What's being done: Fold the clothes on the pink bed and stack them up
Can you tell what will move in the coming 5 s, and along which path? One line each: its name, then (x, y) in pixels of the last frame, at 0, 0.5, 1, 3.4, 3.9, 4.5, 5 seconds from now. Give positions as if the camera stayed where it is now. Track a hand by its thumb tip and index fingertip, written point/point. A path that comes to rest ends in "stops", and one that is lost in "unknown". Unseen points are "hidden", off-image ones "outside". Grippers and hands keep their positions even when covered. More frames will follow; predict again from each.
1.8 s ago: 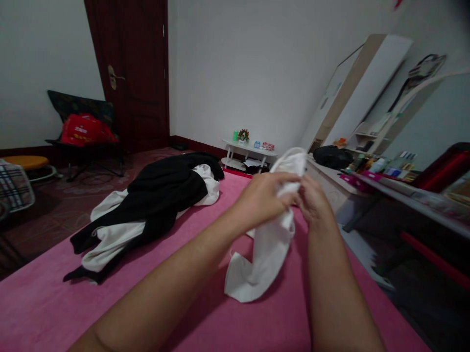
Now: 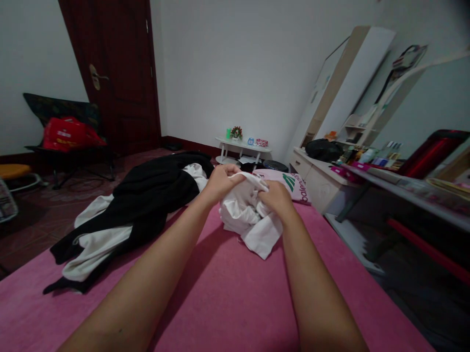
white long-sleeved shirt: (250, 212) (263, 202) (236, 199) (256, 214) (244, 238) stops
left hand: (246, 176)/(239, 179) (235, 187)/(232, 188) (191, 139)/(187, 142) (223, 150)/(207, 125) (222, 217)/(226, 210) (211, 298)/(218, 277) (210, 275)/(219, 270)
right hand: (261, 193)/(256, 191) (302, 172)/(302, 166) (287, 179)/(289, 179) unknown

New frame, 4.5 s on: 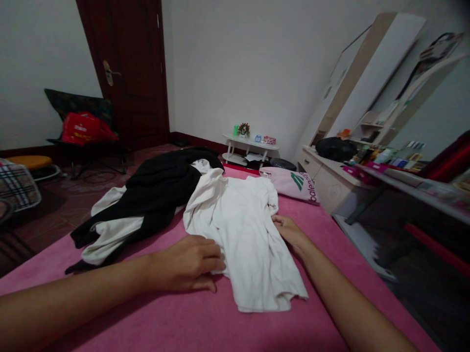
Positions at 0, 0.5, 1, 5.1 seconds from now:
white long-sleeved shirt: (248, 235) (249, 236) (254, 233) (250, 248)
left hand: (218, 290)/(224, 271) (217, 268)/(225, 264) (212, 264)/(222, 266) (230, 170)/(231, 173)
right hand: (266, 226)/(266, 224) (277, 217)/(282, 221) (313, 199)/(314, 197) unknown

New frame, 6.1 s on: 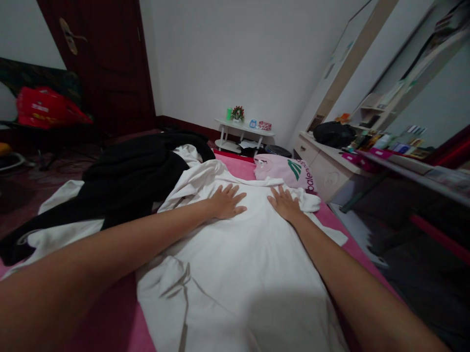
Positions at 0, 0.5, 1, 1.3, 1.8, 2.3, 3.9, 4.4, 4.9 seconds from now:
white long-sleeved shirt: (242, 259) (246, 267) (232, 274) (237, 260) (231, 263) (242, 260) (241, 212) (249, 211) (257, 213)
left hand: (246, 209)/(245, 194) (187, 292)/(215, 249) outside (202, 272)/(220, 236) outside/(206, 317) (138, 303)/(160, 302) (181, 263)/(201, 239) (191, 213)/(194, 216) unknown
right hand: (269, 197)/(272, 188) (278, 236)/(272, 220) outside outside/(218, 338) (255, 282)/(250, 291) outside/(248, 338) (258, 217)/(256, 212) (257, 222)/(255, 215) (246, 241)/(241, 227)

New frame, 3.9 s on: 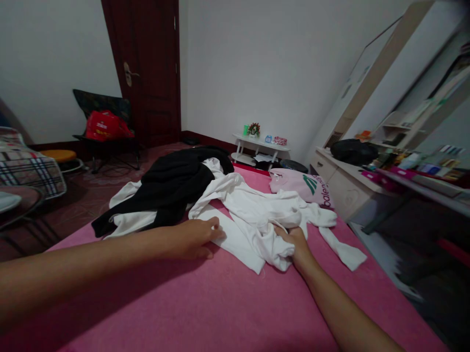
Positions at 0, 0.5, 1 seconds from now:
white long-sleeved shirt: (258, 217) (266, 217) (273, 218)
left hand: (210, 253)/(225, 236) (220, 213)/(221, 215) unknown
right hand: (273, 223)/(271, 219) (272, 228)/(270, 223) (264, 241)/(259, 229)

